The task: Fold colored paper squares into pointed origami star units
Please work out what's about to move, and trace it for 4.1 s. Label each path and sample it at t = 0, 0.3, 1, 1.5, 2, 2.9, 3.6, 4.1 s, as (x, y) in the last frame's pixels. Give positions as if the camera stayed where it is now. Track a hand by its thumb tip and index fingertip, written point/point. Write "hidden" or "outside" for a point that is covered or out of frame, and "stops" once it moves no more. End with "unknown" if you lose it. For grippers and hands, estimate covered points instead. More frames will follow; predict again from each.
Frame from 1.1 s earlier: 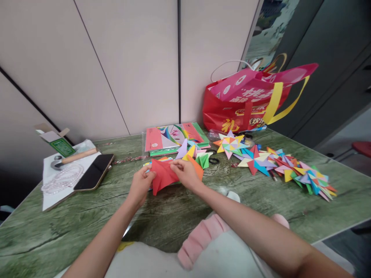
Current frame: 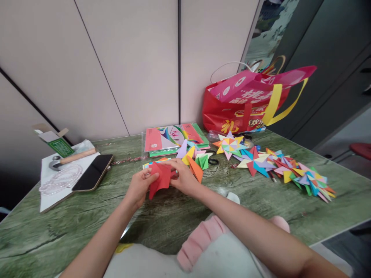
red origami paper (pointed unit): (161, 178) (160, 180) (161, 179) (162, 176) (158, 177) (156, 182) stops
left hand: (163, 175)/(161, 172) (163, 175)/(160, 171) (165, 173)/(169, 172) (161, 171)/(160, 161) (163, 171)/(164, 169) (161, 171)/(159, 170) stops
right hand: (166, 181)/(160, 165) (170, 180)/(160, 174) (168, 173)/(165, 166) (169, 171)/(167, 165) (166, 169)/(160, 162) (163, 175)/(156, 165) stops

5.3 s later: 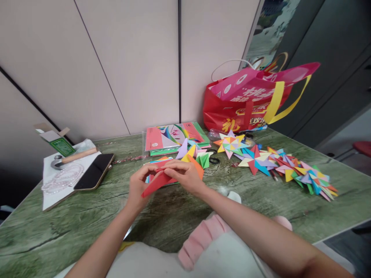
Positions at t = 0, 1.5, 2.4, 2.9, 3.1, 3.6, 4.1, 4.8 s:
red origami paper (pointed unit): (158, 181) (164, 168) (157, 165) (162, 165) stops
left hand: (164, 177)/(161, 173) (146, 167)/(159, 164) (161, 168)/(163, 173) (167, 172)/(168, 172) (168, 174)/(168, 174) (167, 174)/(163, 178) (168, 174)/(165, 178) (164, 171)/(163, 174)
right hand: (166, 171)/(161, 170) (171, 163)/(169, 165) (164, 175)/(162, 173) (167, 168)/(170, 160) (167, 168)/(169, 162) (167, 170)/(172, 168) (166, 169)/(170, 169) (164, 173)/(170, 175)

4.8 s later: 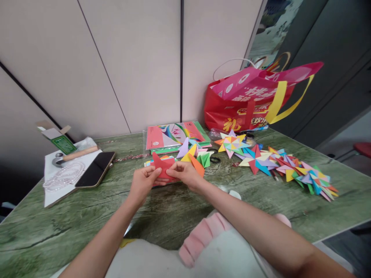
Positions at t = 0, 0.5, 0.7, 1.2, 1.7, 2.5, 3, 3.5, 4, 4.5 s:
red origami paper (pointed unit): (162, 166) (161, 166) (167, 160) (197, 158) stops
red paper square: (166, 180) (166, 180) (166, 180) (163, 170) (163, 159) (163, 161) (165, 162) (164, 164) (165, 165) (165, 169)
left hand: (165, 169)/(164, 172) (161, 167)/(163, 168) (161, 169)/(162, 163) (161, 182)/(166, 176) (154, 167)/(159, 164) (146, 157)/(147, 154) (153, 159)/(157, 154) (169, 175)/(161, 157) (166, 170)/(160, 159) (163, 168)/(161, 162)
right hand: (165, 171)/(170, 173) (163, 174)/(170, 178) (169, 165)/(174, 170) (169, 168)/(168, 167) (172, 169)/(170, 155) (166, 169)/(167, 170) (170, 164)/(174, 164) (169, 166)/(175, 171) (170, 164)/(171, 163) (168, 169)/(170, 161)

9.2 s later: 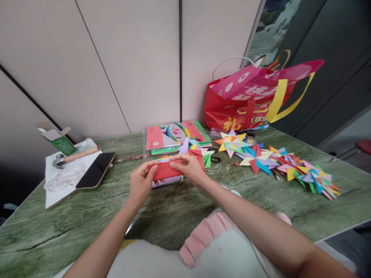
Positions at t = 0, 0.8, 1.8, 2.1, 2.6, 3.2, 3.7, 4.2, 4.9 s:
left hand: (160, 166)/(161, 163) (161, 167)/(162, 164) (174, 174)/(176, 175) (177, 174)/(176, 178) (163, 167)/(163, 165) (162, 168)/(161, 162) (167, 175)/(162, 153) (167, 173)/(168, 165) (169, 176)/(169, 166)
right hand: (171, 164)/(170, 161) (170, 166)/(169, 168) (172, 161)/(171, 163) (171, 160)/(172, 163) (172, 161)/(171, 163) (172, 160)/(172, 162) (172, 163)/(172, 164) (169, 170)/(176, 149) (171, 179)/(174, 158)

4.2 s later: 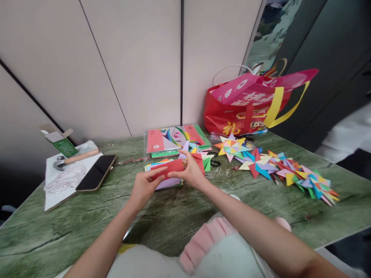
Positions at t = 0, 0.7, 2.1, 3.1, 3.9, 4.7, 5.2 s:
red paper square: (169, 168) (171, 173) (169, 167) (169, 168) (169, 169) (172, 178) (173, 173)
left hand: (168, 176)/(168, 168) (169, 179)/(169, 169) (168, 176)/(167, 168) (168, 178)/(170, 175) (171, 180)/(171, 173) (174, 184)/(167, 158) (167, 174)/(159, 160)
right hand: (170, 174)/(177, 153) (172, 182)/(175, 161) (180, 168)/(186, 159) (176, 174)/(178, 167) (175, 175)/(177, 168) (175, 175)/(171, 170) (177, 172)/(173, 169)

